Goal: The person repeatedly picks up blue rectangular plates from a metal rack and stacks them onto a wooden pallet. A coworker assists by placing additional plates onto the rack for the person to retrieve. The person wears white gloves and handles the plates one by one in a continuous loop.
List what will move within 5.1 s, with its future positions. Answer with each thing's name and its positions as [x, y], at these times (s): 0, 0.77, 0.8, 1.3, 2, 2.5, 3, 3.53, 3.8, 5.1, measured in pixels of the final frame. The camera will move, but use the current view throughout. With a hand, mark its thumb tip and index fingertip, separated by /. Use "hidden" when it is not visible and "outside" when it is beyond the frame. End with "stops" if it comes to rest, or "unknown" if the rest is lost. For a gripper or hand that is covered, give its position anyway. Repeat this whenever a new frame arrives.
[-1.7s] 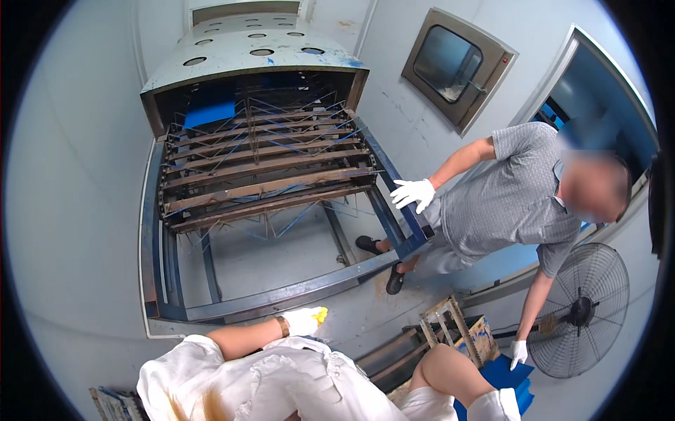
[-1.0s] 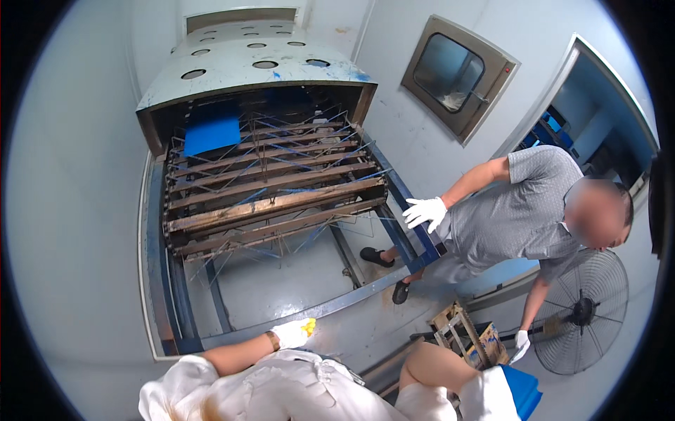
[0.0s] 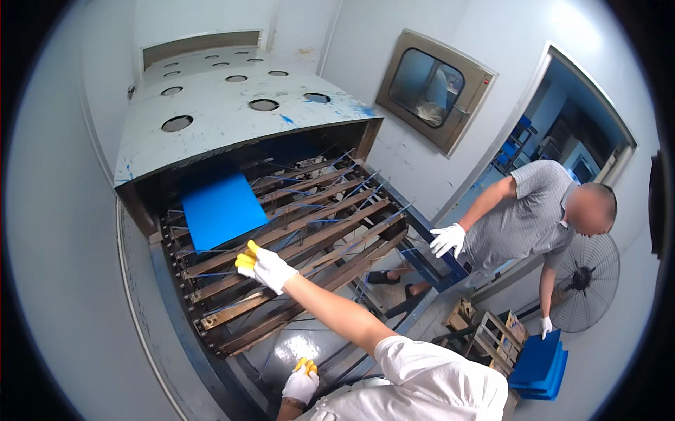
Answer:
blue rectangular plate: [224, 210] [261, 265] [265, 267] [386, 326] [509, 336] [541, 355] [532, 358] [532, 364] stops
left hand: [301, 368]/[303, 360] [305, 371]/[305, 364] [303, 369]/[303, 363] [328, 337]/[345, 327] [462, 328]/[466, 329] [438, 368]/[441, 370] [446, 369]/[448, 371] [441, 367]/[443, 369] [430, 373]/[432, 372] [396, 376]/[404, 379]
right hand: [251, 243]/[244, 250] [284, 266]/[272, 262] [287, 273]/[275, 267] [431, 337]/[421, 325] [504, 361]/[508, 351] [529, 370]/[526, 373] [520, 378]/[520, 378] [506, 381]/[503, 385] [469, 381]/[466, 381] [431, 397]/[428, 399]

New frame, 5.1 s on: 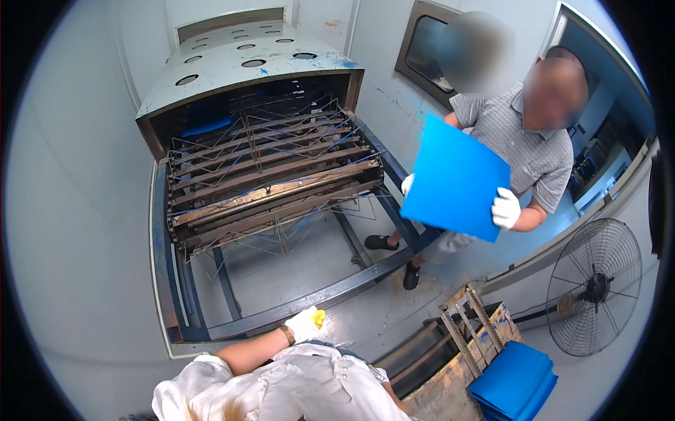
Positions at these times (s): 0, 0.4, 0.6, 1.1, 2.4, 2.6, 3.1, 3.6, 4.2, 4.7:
left hand: [314, 305]/[321, 312] [311, 313]/[315, 312] [309, 311]/[313, 309] [297, 290]/[304, 293] [299, 289]/[306, 292] [302, 292]/[310, 295] [310, 301]/[315, 299] [299, 287]/[307, 291] [262, 291]/[268, 290] [259, 278]/[263, 275]
right hand: [370, 368]/[366, 369] [362, 363]/[359, 364] [358, 361]/[355, 362] [354, 356]/[350, 356] [353, 355]/[348, 355] [353, 355]/[349, 355] [353, 358]/[348, 358] [363, 344]/[359, 343] [312, 289]/[324, 279] [304, 292]/[310, 293]

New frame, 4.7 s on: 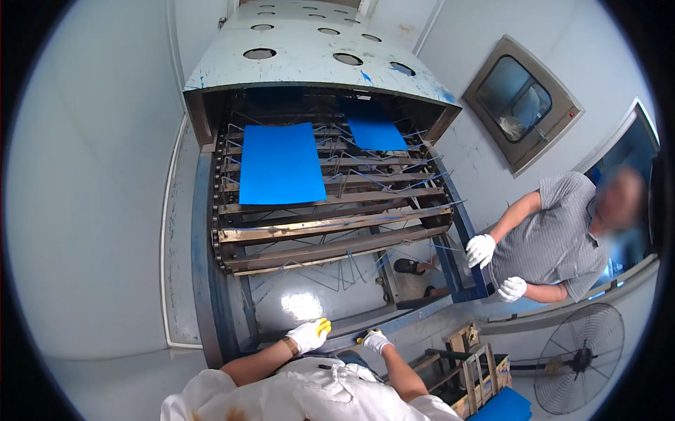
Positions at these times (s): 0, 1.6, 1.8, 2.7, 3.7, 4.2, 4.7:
blue rectangular plate: [281, 163] [486, 370] [508, 395] [507, 415] [502, 417] stops
left hand: [323, 334]/[325, 329] [446, 344]/[452, 348] [435, 370]/[436, 378] [403, 368]/[406, 373] [371, 364]/[375, 367] [367, 354]/[372, 358] [365, 361]/[370, 358]
right hand: [357, 339]/[360, 339] [462, 396]/[462, 390] [480, 413]/[480, 410] outside [394, 388]/[391, 389] [390, 377]/[387, 378] [396, 385]/[393, 387]

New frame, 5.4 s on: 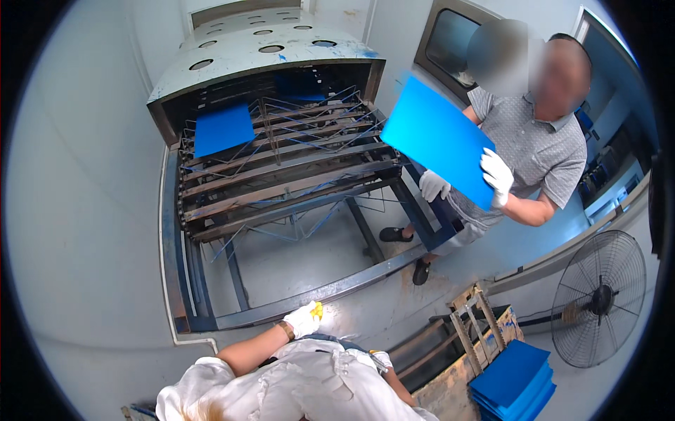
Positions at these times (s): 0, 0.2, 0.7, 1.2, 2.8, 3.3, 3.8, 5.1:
blue rectangular plate: [224, 129] [224, 129] [224, 129] [224, 129] [218, 135] [267, 200] [461, 286] [524, 361]
left hand: [312, 304]/[318, 307] [310, 302]/[316, 306] [311, 296]/[318, 299] [297, 286]/[300, 289] [249, 272]/[254, 272] [281, 217]/[284, 204] [374, 260]/[388, 265] [350, 304]/[353, 307]
right hand: [369, 354]/[367, 356] [369, 355]/[367, 357] [365, 353]/[363, 355] [358, 345]/[358, 346] [231, 165]/[232, 159] [340, 245]/[335, 226] [434, 326]/[438, 317] [487, 381]/[486, 382]

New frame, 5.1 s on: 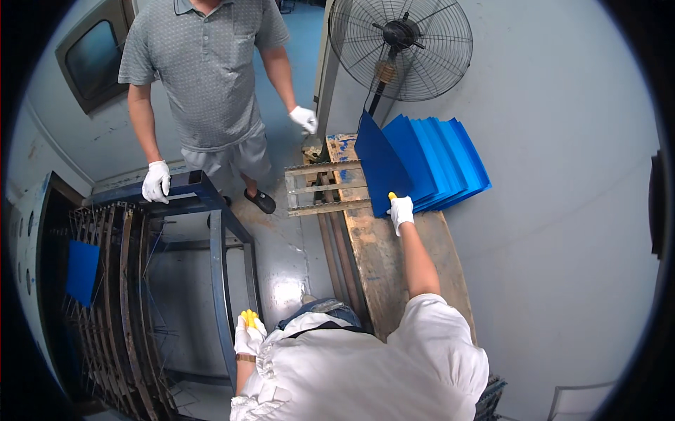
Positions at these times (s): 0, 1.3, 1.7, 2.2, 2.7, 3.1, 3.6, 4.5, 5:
blue rectangular plate: [382, 166] [348, 207] [348, 207] [348, 207] [348, 207] [348, 207] hidden hidden hidden
blue rectangular plate: [82, 272] [82, 272] [98, 254] [146, 328] [216, 253] [329, 161] [385, 161] [382, 168] [382, 168]
left hand: [239, 316]/[243, 313] [208, 373]/[206, 366] [214, 367]/[209, 362] [142, 350]/[135, 343] [168, 295]/[182, 279] [217, 302]/[233, 293] [223, 311]/[237, 303] [234, 333]/[236, 326] [214, 368]/[215, 366]
right hand: [395, 197]/[396, 197] [130, 270]/[133, 280] [96, 280]/[98, 277] [147, 312]/[138, 307] [263, 263]/[262, 259] [349, 199]/[351, 194] [393, 187]/[391, 187] [292, 270]/[299, 277] [178, 357]/[187, 355]

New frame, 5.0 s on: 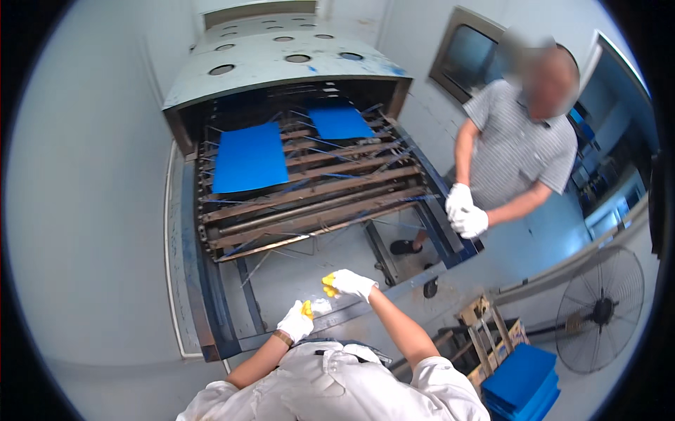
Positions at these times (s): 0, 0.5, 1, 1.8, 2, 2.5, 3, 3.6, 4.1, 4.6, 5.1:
blue rectangular plate: [250, 158] [255, 166] [280, 196] [490, 313] [517, 345] [522, 368] [517, 369] [516, 377] hidden hidden hidden
left hand: [303, 306]/[307, 307] [290, 291]/[295, 289] [237, 229]/[263, 219] [427, 298]/[433, 307] [419, 317]/[422, 325] [398, 322]/[402, 330] [397, 328]/[399, 336] [389, 330]/[392, 336] [384, 332]/[388, 337] [369, 332]/[372, 336] [321, 313]/[327, 314]
right hand: [325, 282]/[328, 289] [254, 193]/[247, 199] [349, 239]/[340, 225] [475, 354]/[475, 351] [494, 366]/[491, 367] [501, 383]/[499, 384] [483, 386]/[487, 386] [490, 387]/[486, 386] [484, 390]/[483, 388] [442, 358]/[437, 353] [364, 313]/[359, 311]

